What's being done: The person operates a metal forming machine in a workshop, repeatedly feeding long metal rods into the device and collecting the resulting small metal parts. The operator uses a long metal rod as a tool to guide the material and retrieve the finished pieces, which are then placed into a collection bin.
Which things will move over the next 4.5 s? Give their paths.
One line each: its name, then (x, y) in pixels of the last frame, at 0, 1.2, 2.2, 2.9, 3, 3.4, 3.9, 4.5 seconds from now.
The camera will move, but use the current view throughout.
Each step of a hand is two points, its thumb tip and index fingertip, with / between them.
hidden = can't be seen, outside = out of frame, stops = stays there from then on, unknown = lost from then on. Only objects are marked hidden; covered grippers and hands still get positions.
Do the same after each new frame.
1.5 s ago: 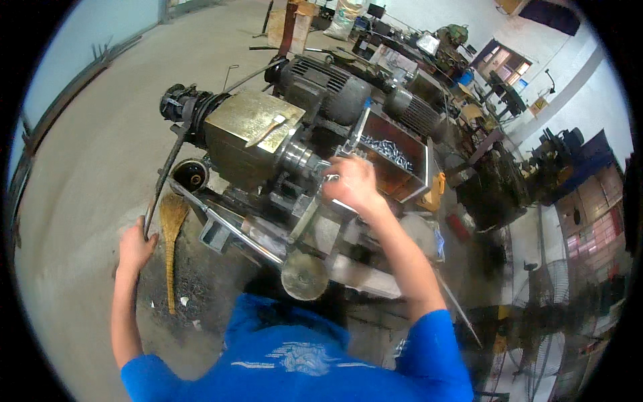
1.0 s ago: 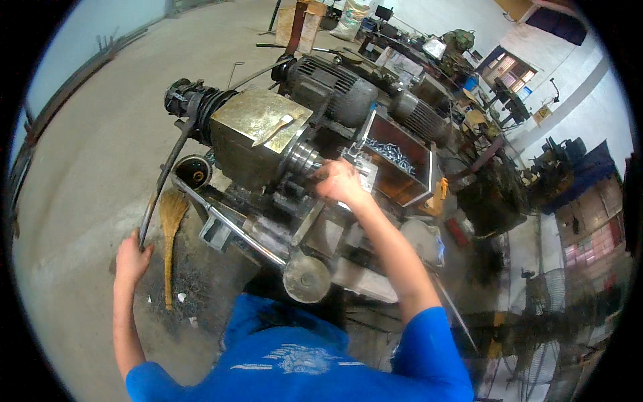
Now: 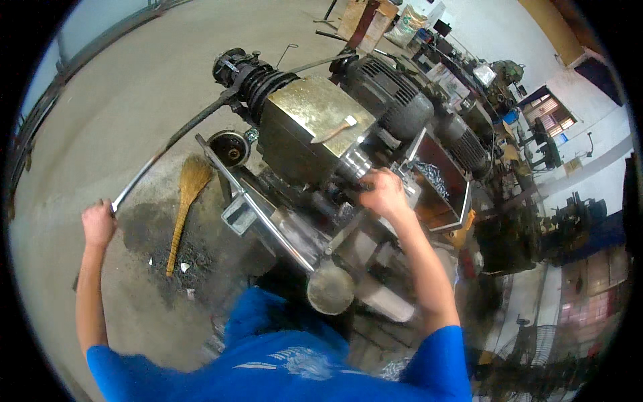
long curved clamping lever: (149, 166) (160, 153) (160, 153) (160, 153) (160, 153) (160, 153) (160, 153) (194, 154)
chrome cross-slide lever: (253, 206) (253, 206) (241, 195) (257, 206) (252, 205) (256, 210) stops
straight steel feed lever: hidden (446, 338) (388, 349) (450, 344) (450, 343) (444, 350) stops
lathe carriage with shiny tool block: (405, 188) (382, 196) (386, 190) (394, 198) stops
small metal workpiece: (365, 179) hidden hidden hidden hidden hidden hidden (359, 168)
left hand: (106, 214)/(104, 210) (212, 186)/(210, 181) (222, 161)/(221, 164) (229, 163)/(227, 173) (217, 168)/(216, 177) (237, 215)/(227, 212) (225, 212)/(221, 202) (168, 207)/(153, 205)
right hand: (366, 194)/(361, 181) (441, 355)/(449, 351) (361, 366)/(366, 360) (440, 339)/(456, 336) (426, 337)/(448, 332) (367, 345)/(372, 338) (416, 276)/(422, 260) (356, 186)/(360, 178)

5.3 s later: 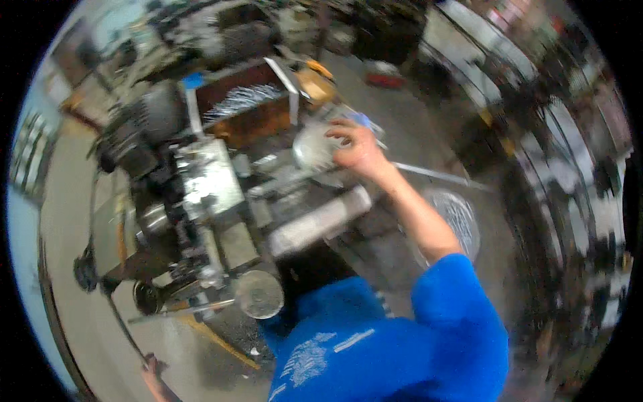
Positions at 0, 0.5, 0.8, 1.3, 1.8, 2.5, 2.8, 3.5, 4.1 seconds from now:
long curved clamping lever: (126, 332) (128, 319) (130, 321) (134, 326) (138, 330) (144, 342) (147, 346) (149, 365) (137, 359)
small metal workpiece: hidden hidden hidden (402, 206) (255, 224) (177, 204) (178, 206) (177, 208) (182, 203)
left hand: (154, 357)/(152, 355) (151, 347)/(161, 348) (157, 326)/(163, 327) (159, 311)/(160, 312) (164, 351)/(162, 352) (188, 379)/(180, 381) (190, 381)/(181, 383) outside (186, 339)/(181, 338)
right hand: (339, 154)/(331, 134) (419, 239)/(420, 237) (404, 233)/(409, 230) (402, 218)/(395, 214) (277, 231)/(263, 226) (191, 212)/(190, 204) (190, 213)/(187, 209) (187, 214)/(183, 210) (256, 187)/(242, 178)

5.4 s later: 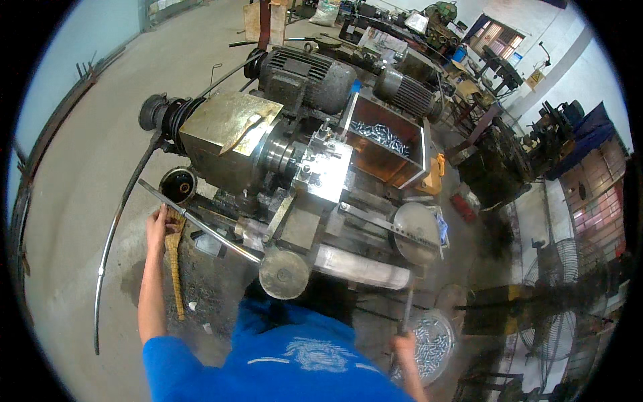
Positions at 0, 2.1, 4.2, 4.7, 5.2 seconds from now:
long curved clamping lever: (117, 214) (117, 214) (150, 186) (153, 171) (132, 183)
straight steel feed lever: (406, 317) (463, 294) stops
lathe carriage with shiny tool block: (323, 169) (338, 168) stops
small metal workpiece: (306, 162) (306, 162) (370, 190) hidden hidden
left hand: (167, 207)/(170, 214) (209, 246)/(203, 238) (150, 221)/(148, 225) (144, 214)/(150, 227) (130, 212)/(131, 214)
right hand: (396, 337)/(396, 329) outside (368, 198)/(368, 179) (429, 344)/(430, 343) (393, 335)/(397, 335)

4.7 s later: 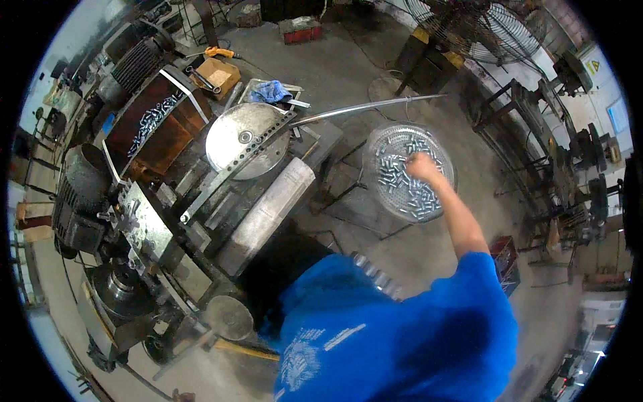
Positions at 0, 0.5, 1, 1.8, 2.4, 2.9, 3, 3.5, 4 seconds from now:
long curved clamping lever: (141, 379) (155, 388) (166, 391) (171, 394) outside outside stops
straight steel feed lever: (372, 106) (372, 106) (372, 106) (372, 106) (372, 106) (372, 106) (372, 106) (372, 106) (369, 123)
small metal workpiece: hidden hidden (381, 132) (135, 246) (135, 248) (136, 245) (135, 252) (139, 243) hidden
left hand: (174, 394)/(184, 392) (177, 396)/(180, 394) (180, 391)/(184, 389) outside outside outside outside (211, 347)/(204, 344) (167, 365)/(175, 361)
right hand: (407, 167)/(407, 164) (376, 192)/(379, 186) (384, 147)/(376, 147) (139, 268)/(137, 258) (133, 276)/(133, 263) (133, 275)/(134, 263) (133, 277)/(131, 267) (246, 161)/(232, 153) (391, 136)/(389, 124)

